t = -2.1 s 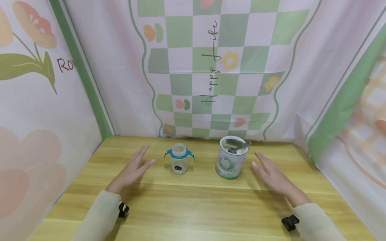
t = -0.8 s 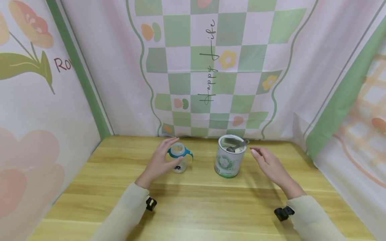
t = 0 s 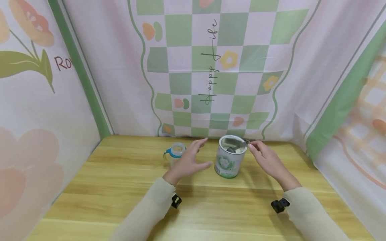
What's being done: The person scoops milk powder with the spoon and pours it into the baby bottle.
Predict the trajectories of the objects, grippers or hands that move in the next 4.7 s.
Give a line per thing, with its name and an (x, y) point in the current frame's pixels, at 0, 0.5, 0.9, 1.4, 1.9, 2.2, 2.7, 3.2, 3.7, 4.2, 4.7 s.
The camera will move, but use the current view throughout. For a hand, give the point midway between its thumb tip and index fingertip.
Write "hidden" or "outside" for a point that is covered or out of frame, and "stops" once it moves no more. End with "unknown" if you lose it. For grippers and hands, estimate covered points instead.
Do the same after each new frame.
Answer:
metal measuring spoon: (239, 146) (239, 146) (238, 146) (238, 146) (239, 146) (237, 144) (233, 143) (231, 146) (230, 148) (234, 146) (237, 143)
left hand: (218, 150) (228, 148) (233, 147) (237, 143) (241, 146) stops
right hand: (257, 144) (255, 145) (254, 143) (254, 143) (255, 144) (250, 142) (244, 145) (241, 147) (239, 147) (244, 145) (252, 144)

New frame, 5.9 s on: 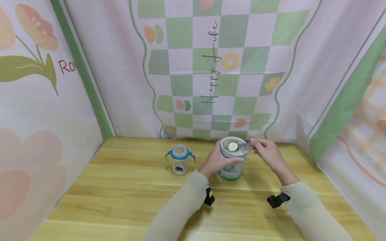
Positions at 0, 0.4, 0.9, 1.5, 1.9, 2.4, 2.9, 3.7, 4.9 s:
metal measuring spoon: (242, 145) (241, 144) (241, 142) (235, 140) (225, 138) (213, 139) (199, 140) (193, 142) (187, 148)
left hand: (243, 147) (241, 146) (236, 143) (229, 137) (218, 135) (205, 136) (193, 143) (190, 151) (190, 151)
right hand: (259, 144) (260, 142) (260, 139) (253, 137) (243, 136) (230, 138) (216, 139) (208, 142) (199, 148)

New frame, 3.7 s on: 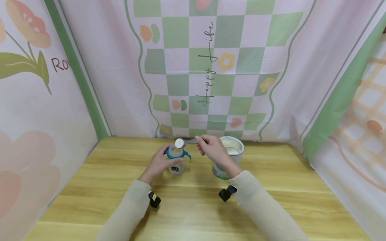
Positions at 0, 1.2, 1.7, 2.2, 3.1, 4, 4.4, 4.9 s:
metal measuring spoon: (189, 142) (183, 147) (184, 149) (184, 151) (183, 150) (185, 144) (188, 143) (193, 142)
right hand: (204, 142) (195, 148) (195, 151) (196, 155) (195, 154) (198, 146) (202, 144) (207, 143)

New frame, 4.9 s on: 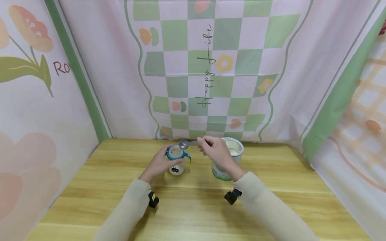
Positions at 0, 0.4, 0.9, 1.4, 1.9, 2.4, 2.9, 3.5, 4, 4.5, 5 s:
metal measuring spoon: (192, 143) (201, 141) (215, 139) (227, 139) (235, 141) (236, 145) (235, 145) (235, 147) (230, 145) (228, 147) (226, 149)
left hand: (187, 152) (189, 146) (195, 143) (210, 142) (223, 146) (228, 148) (233, 146) (237, 146) stops
right hand: (206, 143) (215, 141) (230, 138) (243, 138) (249, 140) (250, 144) (248, 144) (247, 146) (240, 147) (238, 149) (235, 151)

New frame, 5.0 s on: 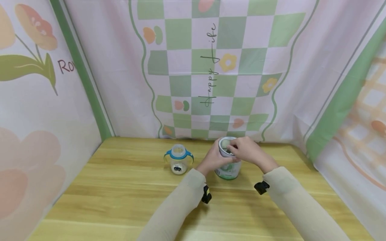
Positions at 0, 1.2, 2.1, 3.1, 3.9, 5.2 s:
metal measuring spoon: (229, 149) (234, 146) (236, 144) (241, 148) (241, 146) (232, 138)
left hand: (242, 147) (241, 147) (241, 147) (241, 148) (241, 147) (226, 141)
right hand: (238, 151) (250, 145) (252, 144) (258, 146) (259, 145) (251, 138)

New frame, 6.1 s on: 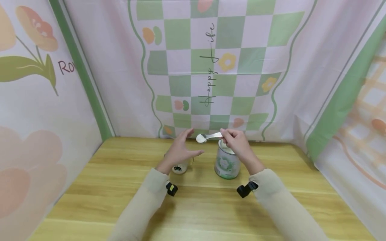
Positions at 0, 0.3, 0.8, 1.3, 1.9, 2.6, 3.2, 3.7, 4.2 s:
metal measuring spoon: (210, 136) (205, 136) (197, 137) (191, 140) (187, 142) (185, 146) (185, 149) stops
left hand: (207, 139) (198, 142) (190, 147) (191, 150) stops
right hand: (229, 135) (223, 135) (214, 135) (207, 138) (202, 140) (197, 144) (196, 152) (196, 156) (197, 155)

